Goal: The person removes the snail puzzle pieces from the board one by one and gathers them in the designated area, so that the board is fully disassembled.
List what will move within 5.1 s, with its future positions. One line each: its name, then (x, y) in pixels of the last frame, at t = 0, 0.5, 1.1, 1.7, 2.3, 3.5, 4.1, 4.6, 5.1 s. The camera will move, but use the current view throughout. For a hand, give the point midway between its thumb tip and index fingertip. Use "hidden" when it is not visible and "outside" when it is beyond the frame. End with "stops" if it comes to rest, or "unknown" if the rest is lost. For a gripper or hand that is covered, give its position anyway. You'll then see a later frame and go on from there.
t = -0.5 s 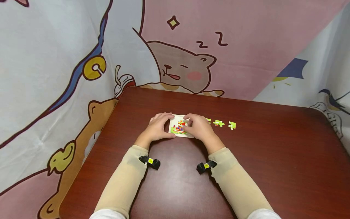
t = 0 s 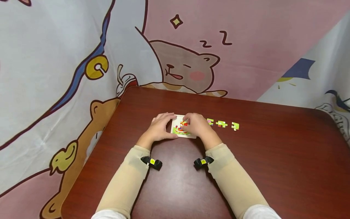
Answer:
red and yellow striped puzzle piece: (184, 125) (184, 124) (185, 123) (195, 119) (218, 124) (221, 132) hidden hidden (222, 131)
right hand: (187, 124) (187, 123) (187, 123) (200, 119) (223, 123) (228, 129) (211, 122) (198, 125) (193, 127)

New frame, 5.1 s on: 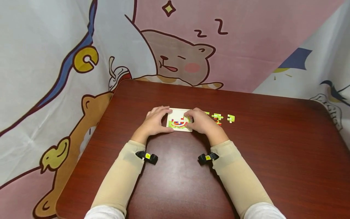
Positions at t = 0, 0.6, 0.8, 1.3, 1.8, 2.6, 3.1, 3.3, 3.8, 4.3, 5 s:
green-edged white puzzle piece with red tab: (186, 120) (186, 119) (187, 118) (187, 118) (196, 121) (230, 126) (231, 128) (231, 129) (231, 129) (231, 128) hidden
right hand: (189, 121) (189, 120) (189, 120) (189, 119) (201, 120) (237, 124) (240, 125) (240, 126) (240, 126) (240, 126) (208, 122)

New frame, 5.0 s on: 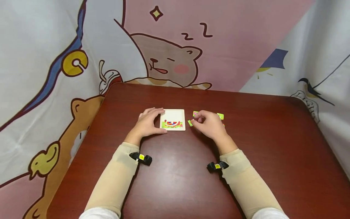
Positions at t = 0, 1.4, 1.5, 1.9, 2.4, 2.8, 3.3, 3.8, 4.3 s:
green corner puzzle piece with pink and purple patch: (166, 125) (165, 124) (165, 124) (165, 124) (165, 123) (165, 123) (169, 123) (189, 121) (196, 128)
right hand: (198, 121) (171, 124) (170, 124) (171, 125) (172, 125) (171, 126) (174, 123) (193, 123) (200, 126)

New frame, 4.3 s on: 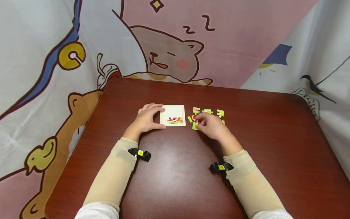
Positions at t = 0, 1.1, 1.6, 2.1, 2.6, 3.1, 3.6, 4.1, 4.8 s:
right hand: (201, 123) (200, 119) (200, 120) (179, 118) (175, 121) stops

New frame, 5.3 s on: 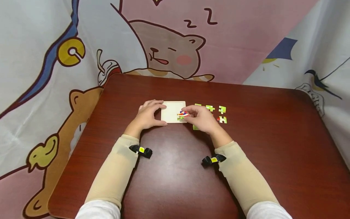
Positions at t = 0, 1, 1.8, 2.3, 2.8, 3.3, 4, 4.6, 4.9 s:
puzzle piece with purple, white and red arcs: (183, 115) (212, 126) stops
right hand: (187, 115) (216, 126) (216, 125) (207, 117) (186, 115) (182, 117) (182, 117) (181, 116) (185, 114)

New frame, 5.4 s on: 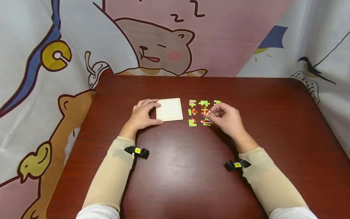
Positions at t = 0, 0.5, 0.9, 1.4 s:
green corner puzzle piece with red and orange spots: (210, 114) (220, 124) stops
right hand: (213, 114) (224, 122) (224, 121) (225, 118)

